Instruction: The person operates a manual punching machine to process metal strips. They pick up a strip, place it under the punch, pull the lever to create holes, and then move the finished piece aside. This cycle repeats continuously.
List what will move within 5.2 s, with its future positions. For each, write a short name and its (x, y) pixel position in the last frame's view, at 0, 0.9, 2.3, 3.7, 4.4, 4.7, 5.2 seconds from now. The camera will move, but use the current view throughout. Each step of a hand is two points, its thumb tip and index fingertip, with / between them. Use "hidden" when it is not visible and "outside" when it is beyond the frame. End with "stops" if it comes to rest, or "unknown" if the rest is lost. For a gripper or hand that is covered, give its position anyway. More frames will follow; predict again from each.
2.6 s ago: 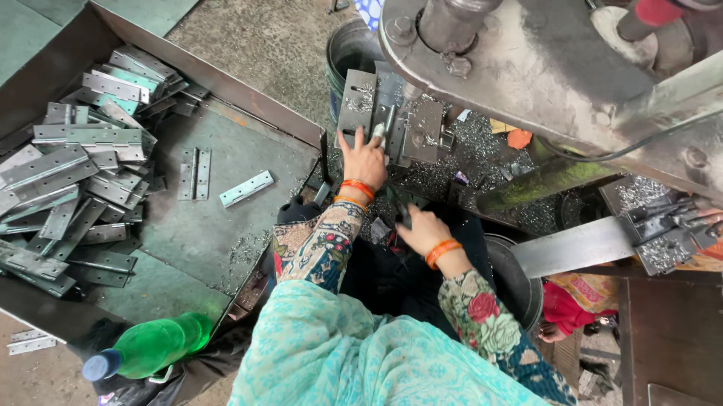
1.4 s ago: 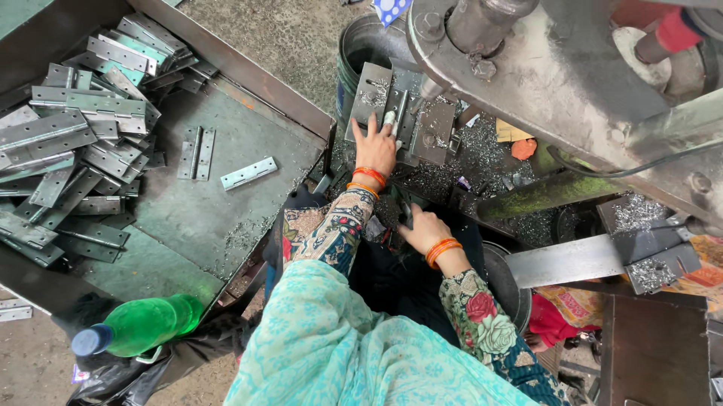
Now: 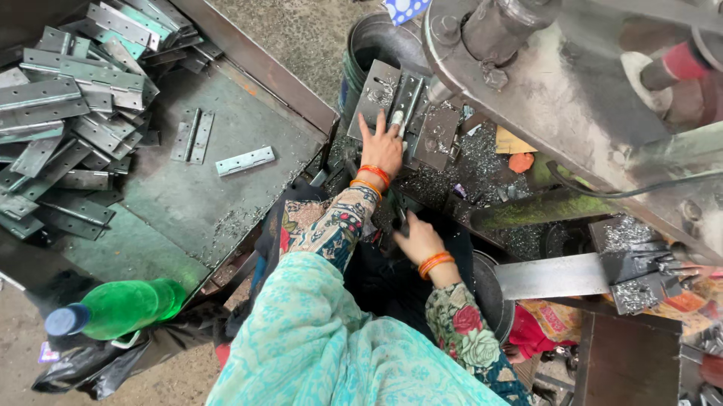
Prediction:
steel hinge with holes: (245, 161) (245, 161) (259, 178) (399, 142) (397, 133) (401, 133) (401, 125)
dark metal lever handle: (401, 221) (397, 232) (398, 218) (400, 220) (398, 226) (390, 242) (389, 243)
left hand: (399, 146)/(392, 141) (404, 135)/(396, 128) (259, 195)/(246, 172) (387, 178)/(388, 160) (401, 176)/(409, 150) (389, 167)/(387, 155) (391, 154)/(386, 149)
right hand: (394, 235)/(405, 214) (388, 247)/(403, 222) (396, 232)/(406, 212) (392, 233)/(405, 214) (390, 242)/(404, 221) (383, 261)/(398, 240) (384, 254)/(399, 229)

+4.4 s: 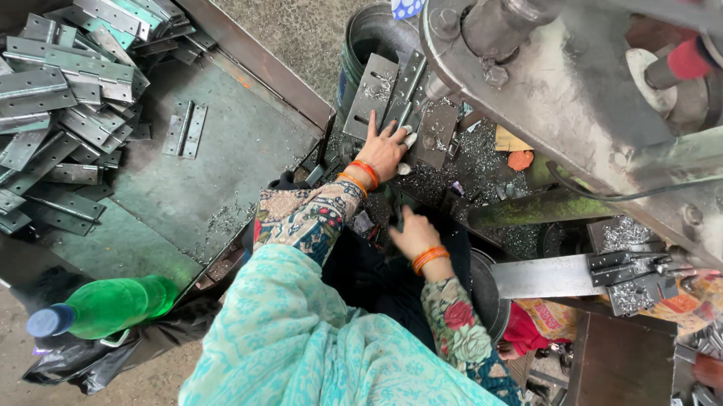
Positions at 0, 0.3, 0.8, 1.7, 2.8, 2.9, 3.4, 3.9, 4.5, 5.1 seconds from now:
steel hinge with holes: (401, 121) (405, 121) (405, 112) (414, 97) (400, 115) (397, 128) (395, 147) (433, 139) (397, 129) (402, 126)
dark metal lever handle: (398, 215) (389, 232) (388, 232) (391, 229) (398, 210) (399, 210) (402, 207) (407, 231) (407, 231) (398, 228)
left hand: (403, 165)/(412, 139) (391, 156)/(390, 143) (394, 142)/(389, 137) (403, 136)/(399, 128) (397, 156)/(386, 147) (390, 168)/(381, 161) (388, 147)/(392, 135) (400, 129)/(397, 119) (392, 171)/(386, 150) (384, 154)/(385, 150)
right hand: (390, 232)/(405, 211) (381, 251)/(397, 230) (383, 244)/(399, 219) (382, 245)/(398, 223) (393, 223)/(406, 208) (392, 223)/(404, 208) (397, 212)/(410, 194) (448, 160)/(454, 156) (399, 196)/(408, 170) (390, 240)/(404, 217)

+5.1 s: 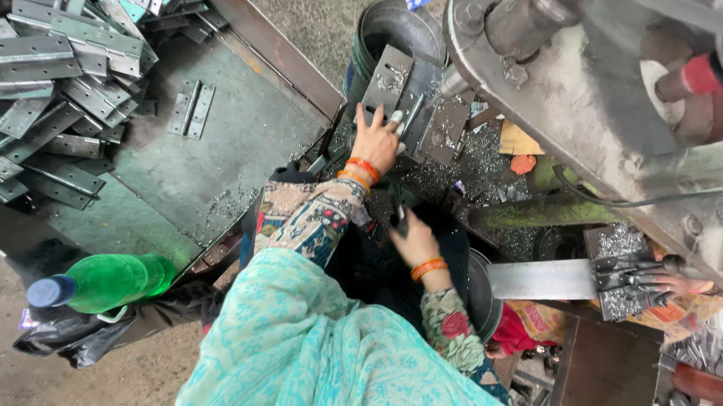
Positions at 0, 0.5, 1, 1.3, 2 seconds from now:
steel hinge with holes: (410, 117) (408, 99) (413, 103) (412, 101) (418, 93)
dark metal lever handle: (400, 220) (397, 214) (390, 227) (399, 214) (401, 205)
left hand: (389, 145)/(389, 141) (400, 129)/(394, 124) (397, 135)/(396, 128) (397, 132)/(397, 127) (403, 120)/(404, 119)

